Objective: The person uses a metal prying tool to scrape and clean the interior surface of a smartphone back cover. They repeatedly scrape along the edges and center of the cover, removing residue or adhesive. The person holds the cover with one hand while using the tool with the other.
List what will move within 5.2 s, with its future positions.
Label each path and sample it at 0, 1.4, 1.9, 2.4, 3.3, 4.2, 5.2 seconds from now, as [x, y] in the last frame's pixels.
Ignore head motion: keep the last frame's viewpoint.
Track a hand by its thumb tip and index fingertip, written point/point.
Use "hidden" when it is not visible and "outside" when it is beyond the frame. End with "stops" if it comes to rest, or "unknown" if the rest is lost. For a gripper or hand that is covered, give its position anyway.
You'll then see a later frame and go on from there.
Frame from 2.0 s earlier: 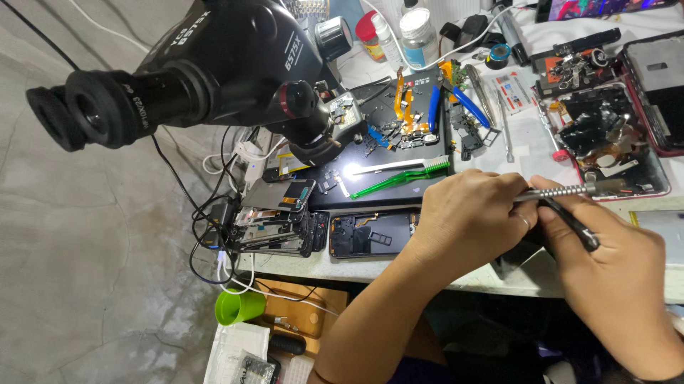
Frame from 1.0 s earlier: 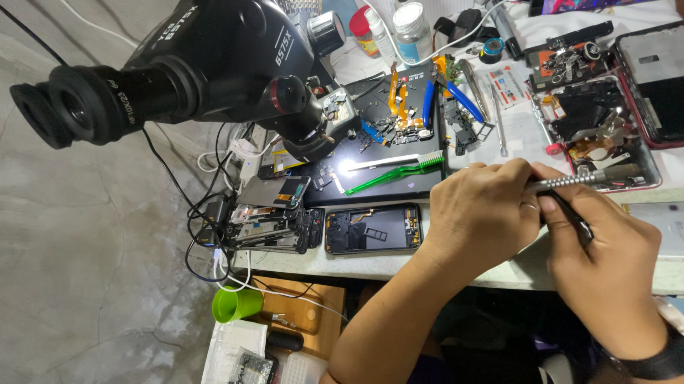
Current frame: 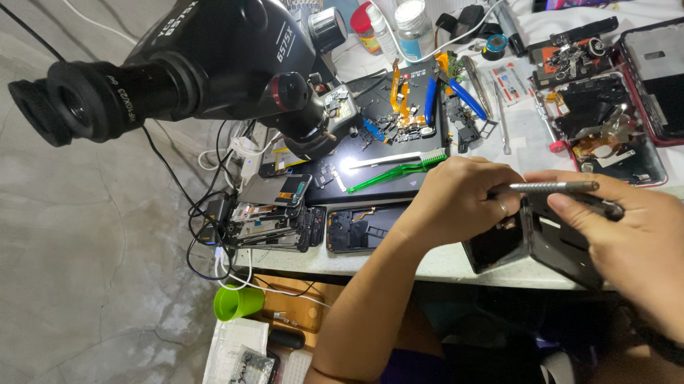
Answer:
metal craft knife with ribbed handle: [540, 188] [502, 185] [482, 160] [453, 142] [384, 175] [387, 217] [408, 219]
black phone display panel: [497, 241] [481, 259] [472, 245] [471, 225] [472, 195] [473, 196] [501, 208]
gray phone cover frame with black rim: [564, 237] [559, 251] [566, 236] [582, 214] [652, 212] [574, 231] [570, 242]
left hand: [514, 203]/[520, 188] [504, 213]/[508, 196] [482, 189]/[494, 181] [460, 164]/[468, 164] [405, 178]/[414, 172] [414, 214]/[414, 203] [441, 225]/[442, 211]
right hand: [550, 202]/[530, 182] [561, 197]/[537, 186] [580, 168]/[548, 160] [612, 145]/[581, 133] outside/[675, 129] [638, 217]/[631, 191] [572, 233]/[574, 196]

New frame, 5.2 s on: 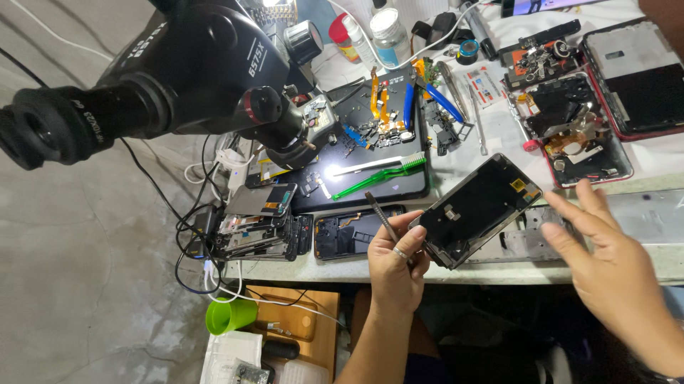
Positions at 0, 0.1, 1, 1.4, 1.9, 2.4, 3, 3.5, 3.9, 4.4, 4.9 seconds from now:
metal craft knife with ribbed handle: [387, 225] [384, 225] [402, 218] [414, 224] [407, 225] [408, 224] [409, 224] [395, 221] [386, 210] [403, 222] [372, 230]
black phone display panel: [476, 210] [475, 209] [506, 218] [522, 205] [516, 208] [519, 207] [518, 210] [505, 216] [497, 237] [527, 193] [469, 185]
left hand: [419, 230]/[420, 215] [416, 231]/[417, 217] [426, 219]/[438, 206] [445, 230]/[445, 226] [443, 230]/[442, 228] [443, 229]/[443, 227] [432, 224]/[443, 229] [429, 225]/[428, 229] [403, 210]/[419, 215] [414, 221]/[444, 228] [408, 230]/[411, 236]
right hand: [545, 230]/[544, 194] [568, 217]/[553, 201] [575, 211]/[576, 189] [599, 199]/[600, 178] [592, 202]/[591, 182] [594, 203]/[590, 183] [590, 205]/[589, 185] [577, 210]/[574, 187] [544, 249]/[531, 228] [603, 195]/[592, 187] [538, 196]/[523, 182]

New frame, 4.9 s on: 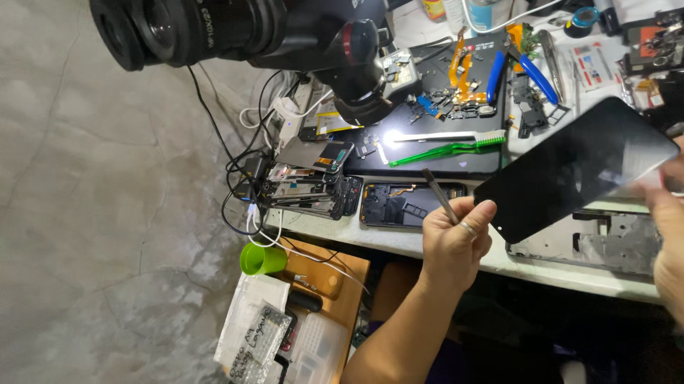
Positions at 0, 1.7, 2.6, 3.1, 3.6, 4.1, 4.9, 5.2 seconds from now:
metal craft knife with ribbed handle: [444, 201] [315, 172] [395, 248] [369, 166] [354, 167] [317, 190] [355, 182] [345, 186]
black phone display panel: [575, 171] [315, 157] [309, 155] [308, 156] [308, 155] [270, 162] [304, 166] [299, 168]
gray phone cover frame with black rim: [586, 239] [586, 239] [586, 239] [576, 234] [574, 236] [570, 231] [574, 233] [574, 239]
left hand: [486, 208]/[487, 215] [290, 175]/[299, 163] [397, 225]/[401, 227] [360, 165]/[347, 165] [336, 163]/[328, 169] [289, 186]/[282, 162] [347, 177]/[326, 164] [341, 182]/[319, 171]
right hand: [649, 199]/[630, 181] [610, 220]/[608, 209] [608, 224]/[610, 204] [608, 220]/[614, 200] [599, 209]/[588, 210] [589, 209]/[589, 208] [596, 208]/[588, 215] [612, 215]/[603, 216]

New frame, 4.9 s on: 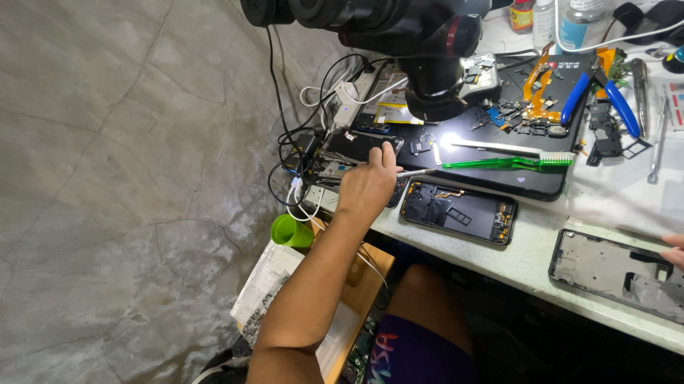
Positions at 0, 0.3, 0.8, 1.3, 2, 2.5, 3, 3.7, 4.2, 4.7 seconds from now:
metal craft knife with ribbed handle: [408, 173] [400, 175] [495, 240] [523, 251] [552, 275] [542, 273] [515, 117] [525, 137] [534, 136] [534, 136]
black phone display panel: [363, 146] [358, 147] [374, 138] stops
gray phone cover frame with black rim: [622, 274] [622, 280] [622, 280] [637, 287] [654, 293] [646, 286] stops
thin silver prying tool: [658, 141] [658, 141] [658, 141] [658, 141] [658, 141] [658, 141] [658, 141] [658, 141] [658, 141] outside
left hand: [401, 167]/[383, 149] [396, 170]/[376, 155] [512, 226]/[552, 236] [562, 244]/[555, 235] [569, 265]/[575, 256] [564, 242]/[567, 231] [509, 131]/[512, 133] [497, 143]/[498, 144] [664, 172]/[662, 167] outside
right hand: [648, 255]/[636, 260] [667, 265]/[654, 264] [615, 316]/[635, 253] [585, 301]/[605, 238] [586, 289]/[596, 243] [578, 292]/[594, 244] [579, 294]/[593, 246] [578, 294]/[592, 247] [576, 294]/[593, 250] [586, 295]/[599, 246]

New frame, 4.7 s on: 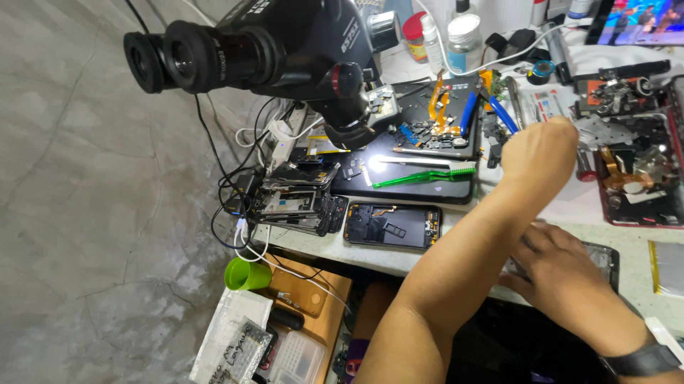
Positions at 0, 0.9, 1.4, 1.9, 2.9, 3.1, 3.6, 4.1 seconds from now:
gray phone cover frame with black rim: [556, 261] [554, 266] [544, 255] [540, 255] [542, 259] stops
thin silver prying tool: [540, 115] [507, 208] [439, 253] [438, 287] [453, 274] [453, 281] [458, 277] [461, 262]
left hand: [557, 140]/[554, 137] [506, 241]/[519, 222] [485, 250]/[479, 245] [468, 270]/[470, 262] [473, 268]/[476, 250] [472, 268]/[477, 248] [474, 265]/[479, 246] [479, 249]/[483, 235]

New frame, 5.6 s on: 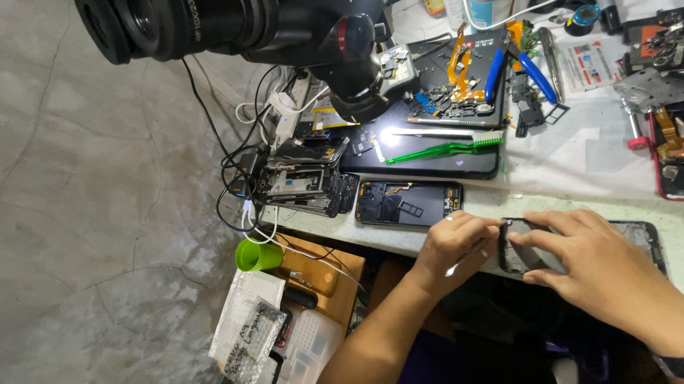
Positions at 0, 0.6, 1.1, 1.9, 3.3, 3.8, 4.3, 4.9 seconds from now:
thin silver prying tool: [468, 255] [467, 258] [459, 269] [464, 275] [505, 256] [518, 249] [526, 249] [543, 241]
left hand: [495, 240]/[491, 235] [492, 244]/[488, 238] [494, 249]/[487, 246] [488, 256]/[488, 252] [526, 248]/[540, 228] [540, 240]/[552, 225] [552, 241]/[564, 227] [568, 238]/[574, 224]
right hand: [528, 281]/[518, 239] [527, 283]/[517, 240] [559, 289]/[521, 245] [558, 294]/[518, 249] [556, 295]/[542, 269] [557, 299]/[538, 273] [558, 300]/[545, 282] [555, 300]/[534, 272]

